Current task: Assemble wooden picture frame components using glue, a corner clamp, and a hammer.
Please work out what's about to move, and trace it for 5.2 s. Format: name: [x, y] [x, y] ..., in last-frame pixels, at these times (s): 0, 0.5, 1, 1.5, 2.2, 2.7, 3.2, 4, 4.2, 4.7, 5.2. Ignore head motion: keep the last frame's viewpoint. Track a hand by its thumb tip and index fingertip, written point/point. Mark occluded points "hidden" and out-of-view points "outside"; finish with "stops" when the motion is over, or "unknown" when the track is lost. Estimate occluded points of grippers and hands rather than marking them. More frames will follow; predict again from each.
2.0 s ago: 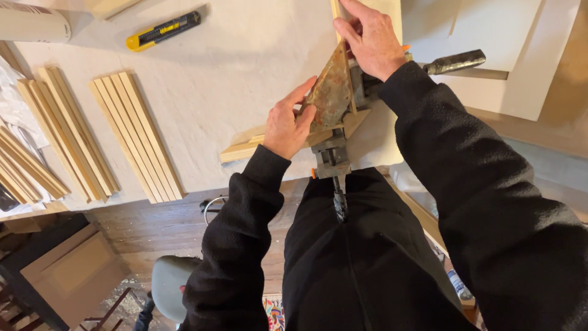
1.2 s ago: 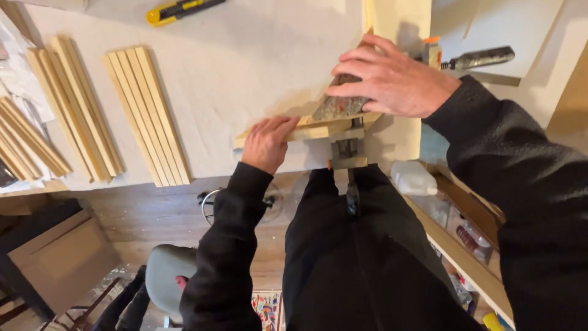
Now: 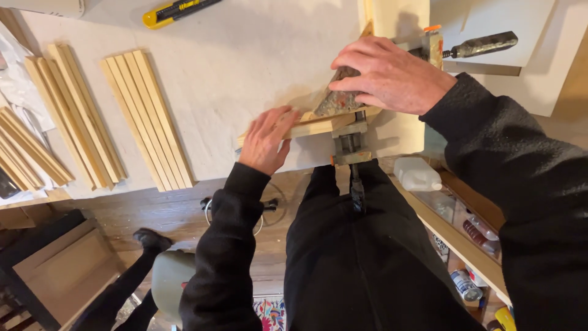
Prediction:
thick mitred wooden piece: [310, 127] [328, 122] [330, 119] [329, 118] [327, 119] [326, 119] [327, 124] [333, 119] [336, 116] [332, 115] [331, 113]
short thin wooden strip: [312, 116] [304, 116] [330, 108] [329, 108] [328, 109] [326, 109] [328, 114] [316, 107] [318, 103] stops
black clamp screw handle: [485, 45] [485, 45] [485, 45] [485, 45] [485, 45] [485, 45] [485, 45] hidden hidden hidden [475, 63]
left hand: [285, 139]/[297, 112] [311, 140]/[334, 122] [325, 132]/[344, 118] [328, 133]/[346, 119] [332, 132]/[343, 120] [332, 132]/[343, 120] [333, 136]/[345, 124] [369, 127]/[379, 90] [371, 125]/[381, 89] [367, 123]/[377, 91] [368, 121]/[376, 90]
right hand: [357, 105]/[335, 86] [354, 104]/[337, 83] [420, 131]/[419, 132] [354, 202]/[356, 196] [360, 197]/[347, 196] [359, 199]/[345, 196] [360, 195]/[339, 210] [372, 5]/[370, 9] outside [442, 38]/[446, 2] [473, 55]/[470, 76]

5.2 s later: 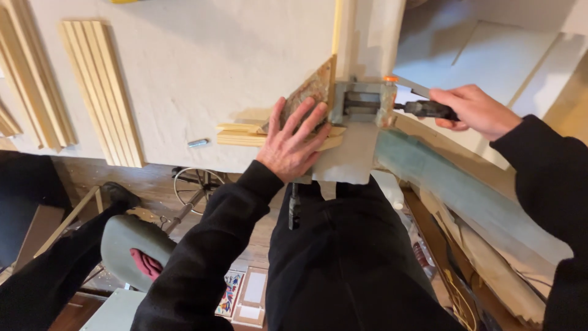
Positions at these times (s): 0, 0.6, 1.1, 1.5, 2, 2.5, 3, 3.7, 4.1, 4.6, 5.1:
thick mitred wooden piece: [279, 141] [278, 141] [276, 143] [274, 144] [282, 154] [343, 163] [327, 163] [280, 171] [278, 173] [278, 174] [270, 167]
short thin wooden strip: [259, 129] [257, 130] [255, 132] [253, 134] hidden hidden hidden [287, 163] [289, 164] [290, 166] [280, 160]
black clamp screw handle: [294, 212] [294, 212] [294, 212] [294, 212] [294, 212] [319, 221] [315, 228] [308, 238] stops
black clamp screw handle: [432, 109] [430, 106] [427, 110] [421, 105] [457, 148] [457, 148] hidden hidden hidden hidden hidden
left hand: [317, 152]/[327, 125] [315, 155]/[325, 124] [313, 156]/[323, 127] [312, 154]/[321, 126] [309, 158]/[328, 132] [332, 171]/[346, 139] [316, 168]/[338, 142] [239, 160]/[251, 149] stops
right hand: [434, 99]/[430, 117] [446, 98]/[449, 106] [433, 97]/[422, 110] [398, 99]/[417, 98] [450, 144]/[455, 138] [312, 218]/[308, 221] [276, 186]/[333, 172] [286, 190]/[325, 176] [286, 192]/[318, 175] [285, 195]/[318, 178] [312, 200]/[335, 190]

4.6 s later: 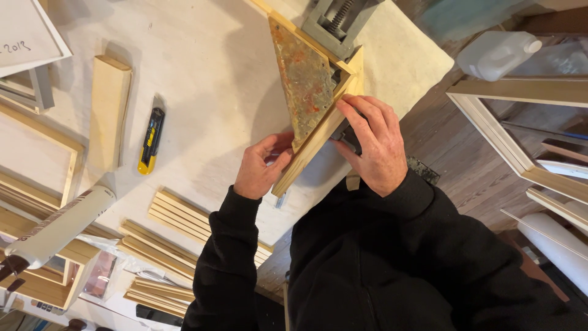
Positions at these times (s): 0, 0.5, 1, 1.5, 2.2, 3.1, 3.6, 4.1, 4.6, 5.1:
thick mitred wooden piece: [319, 135] [317, 137] [316, 140] [360, 119] [340, 126] [340, 130] [337, 133] [335, 133] [333, 128] [330, 136]
short thin wooden strip: [322, 119] [318, 124] [316, 129] [321, 128] [331, 126] [335, 120] [333, 123] [332, 122] [330, 117] [326, 124]
long thin wooden strip: [265, 7] [265, 7] [266, 16] [278, 11] [278, 7] [281, 18] [280, 20] [278, 19] [277, 14] [272, 18]
black clamp screw handle: [422, 170] [422, 170] [422, 170] [422, 170] [422, 170] [437, 168] [438, 170] [432, 171] [426, 170] [423, 170]
left hand: [289, 152]/[293, 136] [289, 155]/[292, 139] [288, 158]/[292, 142] [337, 138]/[356, 105] [349, 125]/[366, 73] [350, 131]/[364, 82] [348, 133]/[363, 85] [350, 132]/[363, 87] [348, 129]/[361, 83] [346, 131]/[358, 86]
right hand: [339, 145]/[340, 102] [360, 126]/[370, 96] [352, 89]/[364, 80] [366, 85]/[378, 78] [397, 71]/[378, 65] [435, 174]/[448, 143] [435, 183]/[449, 154] [433, 179]/[436, 158] [434, 161]/[414, 177] [402, 173]/[411, 168]

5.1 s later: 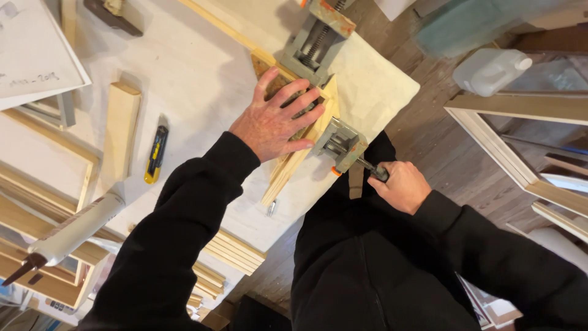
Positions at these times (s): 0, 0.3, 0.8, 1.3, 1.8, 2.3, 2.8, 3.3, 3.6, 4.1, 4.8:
thick mitred wooden piece: [301, 147] [296, 148] [299, 149] [301, 150] [288, 147] [276, 144] stops
short thin wooden strip: [296, 137] [290, 139] [293, 143] [296, 146] [283, 142] [269, 138] stops
long thin wooden strip: [246, 43] [241, 43] [247, 45] [247, 50] [232, 29] [221, 23] stops
black clamp screw handle: [388, 177] [384, 177] [378, 177] [371, 177] stops
small metal strip of nails: [272, 206] [272, 206] [272, 206] [272, 206] [272, 206] [272, 206] [272, 206] [272, 206] [272, 206] [261, 195] [279, 242]
left hand: [313, 144]/[321, 105] [309, 147]/[317, 108] [309, 150]/[315, 105] [311, 151]/[315, 104] [318, 91]/[316, 73] [304, 163]/[308, 158] [262, 266]/[249, 211] [242, 316]/[232, 273] [261, 313]/[246, 268] [267, 196]/[253, 193] [280, 243]/[284, 232]
right hand: [370, 180]/[379, 175] [367, 180]/[376, 147] [328, 140]/[343, 85] [344, 146]/[355, 88] [442, 127]/[449, 77] [442, 93]/[398, 93] [385, 318]/[335, 258] outside/[289, 308] [305, 277]/[292, 253] [341, 188]/[357, 193] [279, 254]/[262, 252]

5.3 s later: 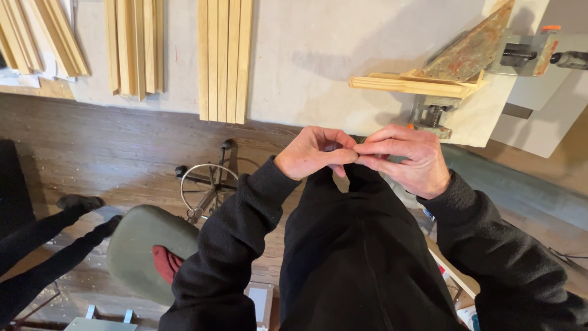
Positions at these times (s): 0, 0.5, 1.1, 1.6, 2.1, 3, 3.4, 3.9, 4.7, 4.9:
small metal strip of nails: [356, 153] [370, 164] [324, 87] [330, 80] stops
tiny nail: hidden [389, 155] [419, 139] [498, 104] [531, 78] [505, 74] [495, 72] [490, 76] [497, 77] [497, 78]
wooden-handled hammer: hidden hidden hidden hidden hidden hidden outside [572, 22] [578, 25] [576, 28]
left hand: [351, 154]/[355, 152] [365, 163]/[372, 164] [332, 100]/[330, 85] [494, 106]/[494, 99] [520, 85]/[527, 75] [478, 89]/[485, 83] [481, 86]/[485, 82] [488, 87]/[490, 82] [493, 86]/[498, 78] [493, 86]/[498, 80]
right hand: [364, 161]/[360, 147] [386, 158]/[392, 154] [434, 141]/[425, 142] [506, 107]/[507, 96] [544, 83]/[542, 69] outside [517, 70]/[540, 50] [497, 77]/[519, 64] stops

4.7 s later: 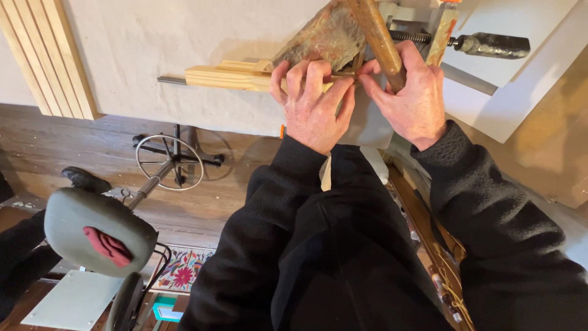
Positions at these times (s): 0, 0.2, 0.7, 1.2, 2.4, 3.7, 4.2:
wooden-handled hammer: [372, 26] [370, 28] [373, 32] [421, 129] [395, 127] [405, 129] [466, 161]
left hand: [350, 87]/[349, 80] [351, 88]/[350, 82] [355, 88]/[351, 85] [351, 88]/[350, 88] [354, 91]/[348, 88] [351, 92]/[346, 90] [356, 94]/[337, 29]
right hand: [365, 75]/[385, 59] [363, 77]/[384, 62] [373, 74]/[387, 67] [423, 181]/[439, 164] [413, 186]/[422, 161] [420, 187]/[433, 165] [441, 220]/[451, 191]

